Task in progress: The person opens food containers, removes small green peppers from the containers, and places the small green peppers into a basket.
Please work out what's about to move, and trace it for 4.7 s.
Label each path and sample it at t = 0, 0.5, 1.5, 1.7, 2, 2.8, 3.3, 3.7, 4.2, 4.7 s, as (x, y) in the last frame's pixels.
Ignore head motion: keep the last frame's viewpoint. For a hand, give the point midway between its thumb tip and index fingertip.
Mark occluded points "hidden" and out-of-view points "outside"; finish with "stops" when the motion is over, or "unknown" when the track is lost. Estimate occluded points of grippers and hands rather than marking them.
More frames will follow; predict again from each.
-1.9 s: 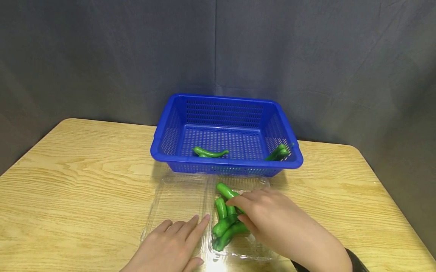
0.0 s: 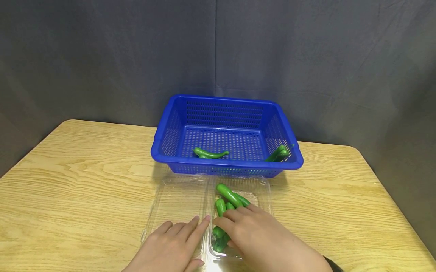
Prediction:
small green pepper: (220, 230) (221, 231) (225, 235) (226, 236) (226, 236) (227, 223) (222, 216) (225, 207) (232, 198) (234, 190)
right hand: (223, 229) (226, 231) (227, 232) (228, 232) (229, 234) (225, 217) (220, 211) (223, 204) (227, 194) (231, 188)

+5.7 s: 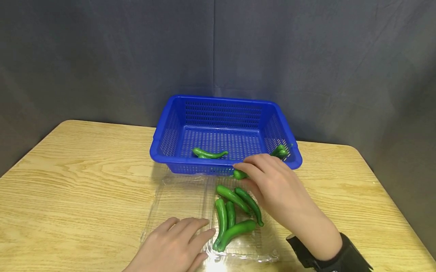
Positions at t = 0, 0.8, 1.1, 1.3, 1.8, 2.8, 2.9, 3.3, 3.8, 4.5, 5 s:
small green pepper: (242, 174) (254, 162) (253, 162) (254, 160) (255, 158) (256, 156) (256, 156) (256, 155) hidden hidden hidden
right hand: (238, 171) (249, 161) (249, 160) (250, 158) (251, 155) unknown

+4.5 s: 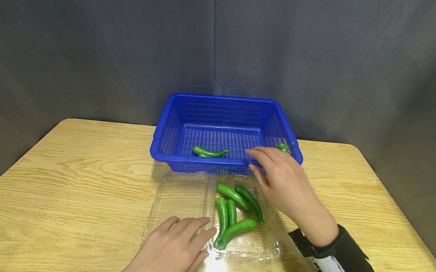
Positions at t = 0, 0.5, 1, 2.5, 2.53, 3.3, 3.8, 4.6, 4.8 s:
right hand: (247, 158) (242, 166) (236, 185) (229, 213) (229, 214) (230, 222) (228, 225) (231, 230) (232, 233)

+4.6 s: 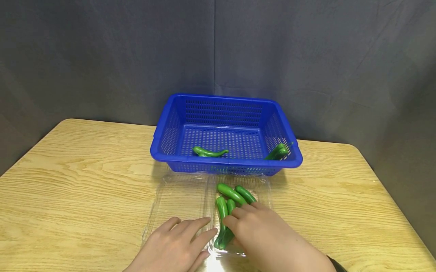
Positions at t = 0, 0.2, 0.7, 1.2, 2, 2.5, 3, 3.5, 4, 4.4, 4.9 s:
small green pepper: (228, 235) (228, 235) (227, 238) hidden hidden hidden (219, 224) (219, 219) (216, 221) (218, 218) (220, 213)
right hand: (231, 230) (232, 233) (236, 226) (234, 228) (232, 226) (229, 222) (228, 218) (228, 212) (223, 208) (224, 201) (227, 197)

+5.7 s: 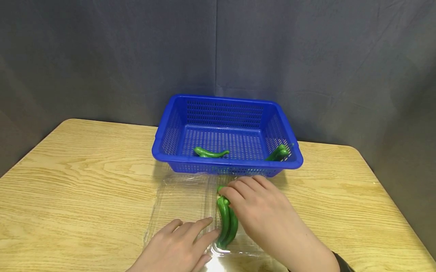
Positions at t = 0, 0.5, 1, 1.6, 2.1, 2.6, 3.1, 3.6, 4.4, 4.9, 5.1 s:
small green pepper: (227, 202) (229, 200) (230, 200) (232, 201) (234, 199) (243, 190) (259, 176) (266, 164) (275, 156) stops
right hand: (230, 191) (229, 194) (231, 196) (234, 198) (233, 196) (241, 188) (256, 172) (260, 162) (268, 154) stops

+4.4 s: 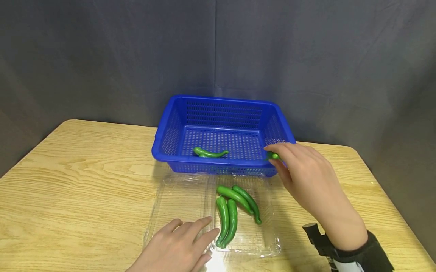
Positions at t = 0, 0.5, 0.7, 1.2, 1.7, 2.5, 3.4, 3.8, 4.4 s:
small green pepper: (274, 156) (274, 155) (272, 157) (259, 156) (252, 157) stops
right hand: (267, 154) (268, 154) (266, 155) (262, 158) (261, 160) (250, 170) (239, 197) (236, 206) (236, 219)

